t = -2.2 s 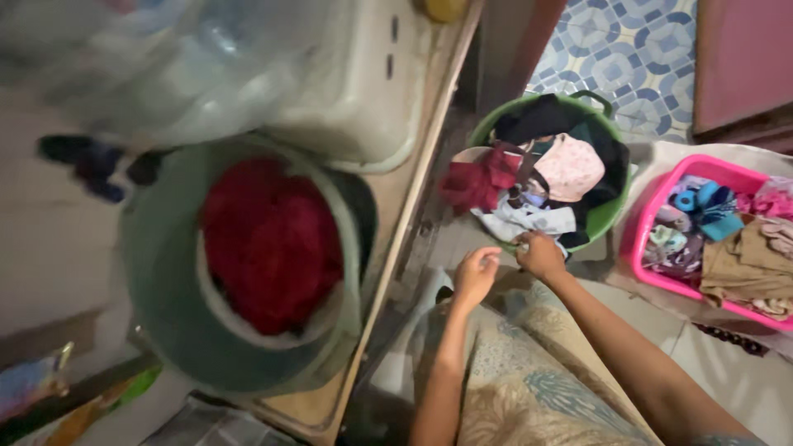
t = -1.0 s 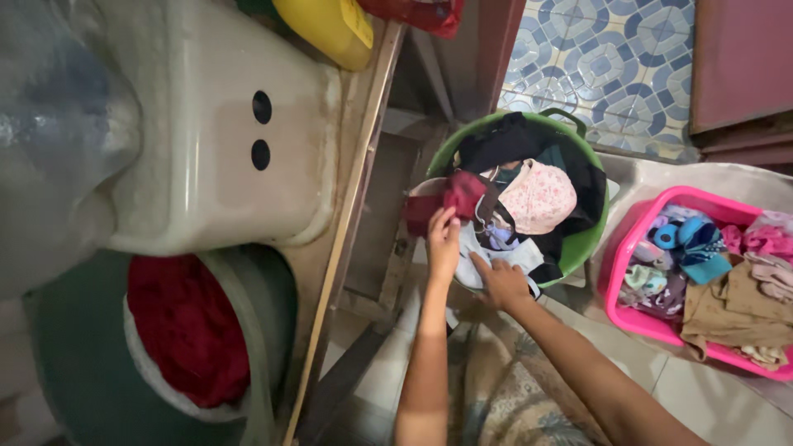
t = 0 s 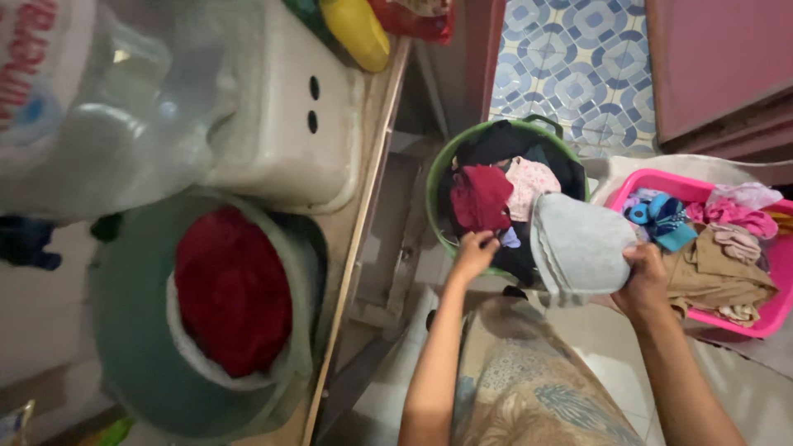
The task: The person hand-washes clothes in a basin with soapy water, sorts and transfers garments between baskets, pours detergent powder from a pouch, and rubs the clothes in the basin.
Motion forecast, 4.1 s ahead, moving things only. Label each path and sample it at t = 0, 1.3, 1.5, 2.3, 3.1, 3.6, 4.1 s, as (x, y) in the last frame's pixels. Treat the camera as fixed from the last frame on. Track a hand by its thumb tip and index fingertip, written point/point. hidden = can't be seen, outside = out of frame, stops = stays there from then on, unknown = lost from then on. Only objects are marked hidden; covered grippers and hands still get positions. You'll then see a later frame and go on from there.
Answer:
light grey bra: (580, 245) (220, 266) stops
pink floral bra: (530, 185) (530, 185) (530, 185) (538, 191) (602, 194) (580, 212) (536, 218)
crimson garment with brown trim: (481, 198) (461, 209) stops
left hand: (496, 241)/(493, 233) (269, 330)/(250, 312) (376, 288)/(370, 272) (494, 289)/(494, 280) (499, 250)/(488, 227) (576, 265)/(571, 235) (550, 230)/(556, 220)
right hand: (632, 252)/(605, 230) (294, 316)/(285, 290) (376, 287)/(372, 269) (533, 212)/(576, 188) (623, 216)/(625, 215) (646, 206)/(621, 189) (619, 235)/(609, 222)

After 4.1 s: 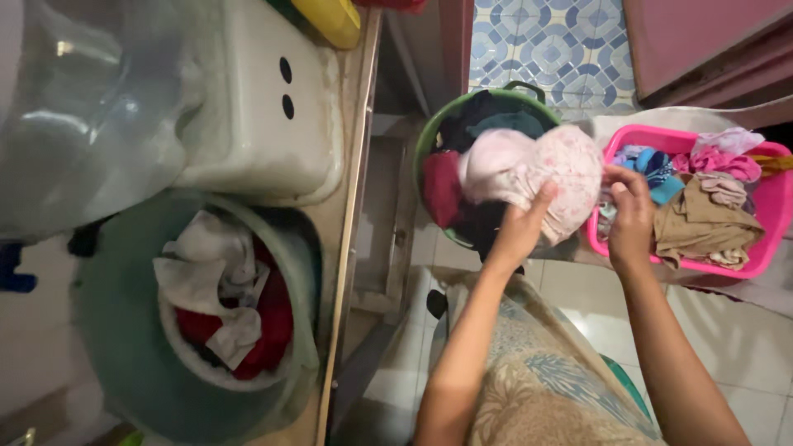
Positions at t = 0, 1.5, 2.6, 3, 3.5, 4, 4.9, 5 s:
pink floral bra: (539, 177) (159, 320) (203, 328) stops
black garment: (486, 229) (486, 229) (486, 229) (486, 229) (529, 209) (513, 209) (502, 217) (503, 213)
left hand: (552, 190)/(557, 179) (112, 385)/(70, 388) (458, 234)/(459, 225) (473, 249)/(475, 242) (472, 261)/(472, 255) (477, 245)/(471, 241) (494, 247)/(464, 233) (494, 241)/(463, 227)
right hand: (621, 189)/(610, 177) (245, 303)/(213, 270) (537, 217)/(518, 202) (545, 233)/(542, 225) (508, 234)/(509, 233) (491, 232)/(485, 230) (513, 155)/(511, 149) (523, 146)/(521, 139)

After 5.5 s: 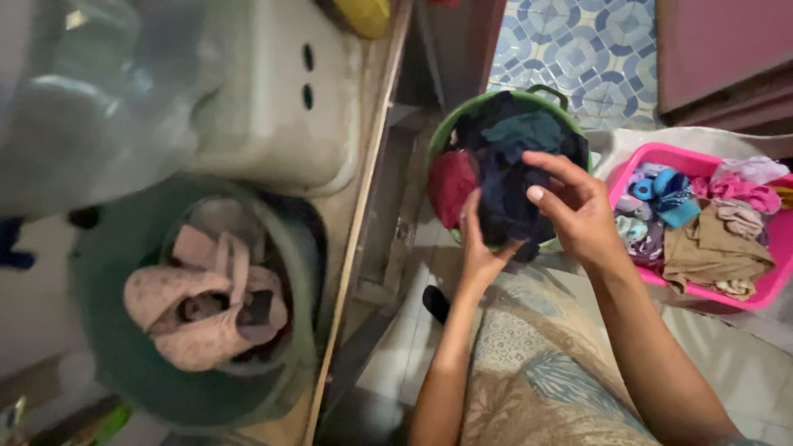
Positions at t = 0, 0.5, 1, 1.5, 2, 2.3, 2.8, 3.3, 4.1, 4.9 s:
navy underwear: (511, 198) (389, 310) (166, 298) (250, 258) stops
dark green underwear: (527, 131) (527, 131) (527, 131) (527, 131) (527, 131) (527, 131) (515, 144) (464, 221) (346, 300) (238, 367)
left hand: (516, 236)/(478, 201) (356, 306)/(357, 275) (150, 399)/(97, 383) (358, 315)/(341, 281) (481, 259)/(476, 238) (476, 255)/(474, 240) (461, 255)/(461, 247) (446, 236)/(448, 220) (245, 356)/(227, 323) (171, 392)/(171, 371)
right hand: (531, 194)/(530, 161) (392, 331)/(373, 269) (199, 346)/(126, 330) (357, 281)/(341, 254) (513, 218)/(511, 203) (532, 183)/(530, 168) (524, 167)/(519, 163) (520, 217)/(515, 200) (365, 271)/(364, 237) (169, 356)/(171, 341)

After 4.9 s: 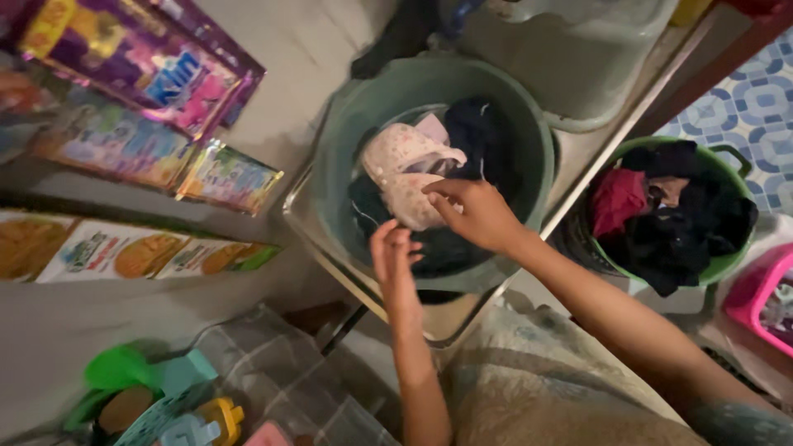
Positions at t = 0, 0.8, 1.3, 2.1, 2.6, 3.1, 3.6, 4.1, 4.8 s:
tan underwear: (667, 191) (667, 191) (669, 210) (790, 246) (686, 280) (639, 275) (561, 186) (497, 139) (497, 139)
left hand: (398, 237)/(392, 223) (665, 264)/(662, 254) (646, 261)/(639, 254) (672, 265)/(663, 254) (654, 279)/(655, 264) (577, 285)/(591, 257) (454, 230)/(440, 198) (492, 201)/(479, 166) (592, 285)/(592, 277)
right hand: (432, 199)/(427, 191) (688, 246)/(681, 238) (673, 226)/(672, 224) outside (744, 269)/(728, 256) (713, 264)/(699, 258) (701, 173)/(671, 141) (573, 214)/(571, 183) (631, 278)/(676, 271)

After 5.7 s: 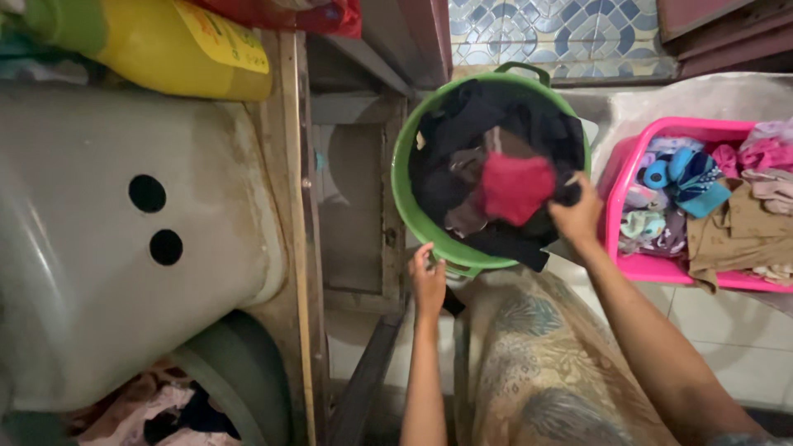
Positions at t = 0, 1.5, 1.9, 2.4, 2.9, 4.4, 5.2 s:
crimson garment with brown trim: (515, 187) (479, 180) (479, 180) (479, 180) (479, 180) hidden hidden
black garment: (539, 229) (537, 216) (524, 211) (518, 197) stops
black bra: (444, 198) (436, 203) (389, 217) (404, 247) (372, 274) (355, 438) outside
dark brown underwear with light piping: (468, 167) (468, 167) (426, 195) (460, 213) (508, 218) (441, 179) (441, 179)
left hand: (442, 259)/(432, 244) (437, 212)/(418, 204) (402, 243)/(379, 228) (405, 270)/(384, 246) (394, 271)/(375, 257) outside/(308, 430) outside
right hand: (550, 201)/(567, 184) (534, 205)/(557, 184) (511, 224)/(539, 186) (474, 210)/(477, 200) (549, 241)/(557, 231) (420, 284)/(409, 255) outside/(35, 426)

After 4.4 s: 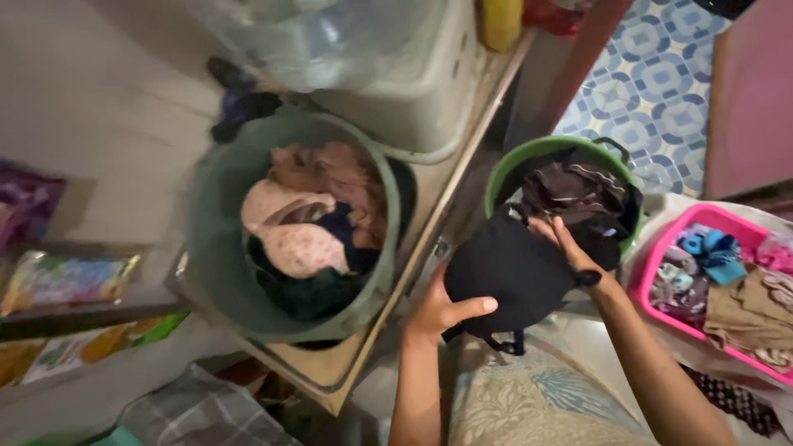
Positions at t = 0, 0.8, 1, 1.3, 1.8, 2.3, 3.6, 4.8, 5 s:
tan underwear: (335, 177) (335, 177) (335, 177) (328, 168) (342, 166) (350, 172) (315, 168) stops
black bra: (511, 275) (266, 255) (283, 235) (304, 218) (319, 206) (329, 209) (311, 209) (287, 222) (287, 222)
left hand: (489, 304)/(484, 252) (279, 274)/(197, 231) (320, 265)/(259, 204) (333, 251)/(291, 195) (336, 236)/(299, 189) (332, 233)/(297, 190) (330, 235)/(317, 213) (354, 250)/(344, 217) (398, 219)/(388, 186)
right hand: (556, 222)/(533, 217) (295, 247)/(274, 178) (317, 259)/(267, 191) (344, 249)/(309, 181) (357, 233)/(339, 180) (364, 212)/(366, 199) (374, 230)/(383, 219) (349, 248)/(334, 235) (406, 230)/(391, 214)

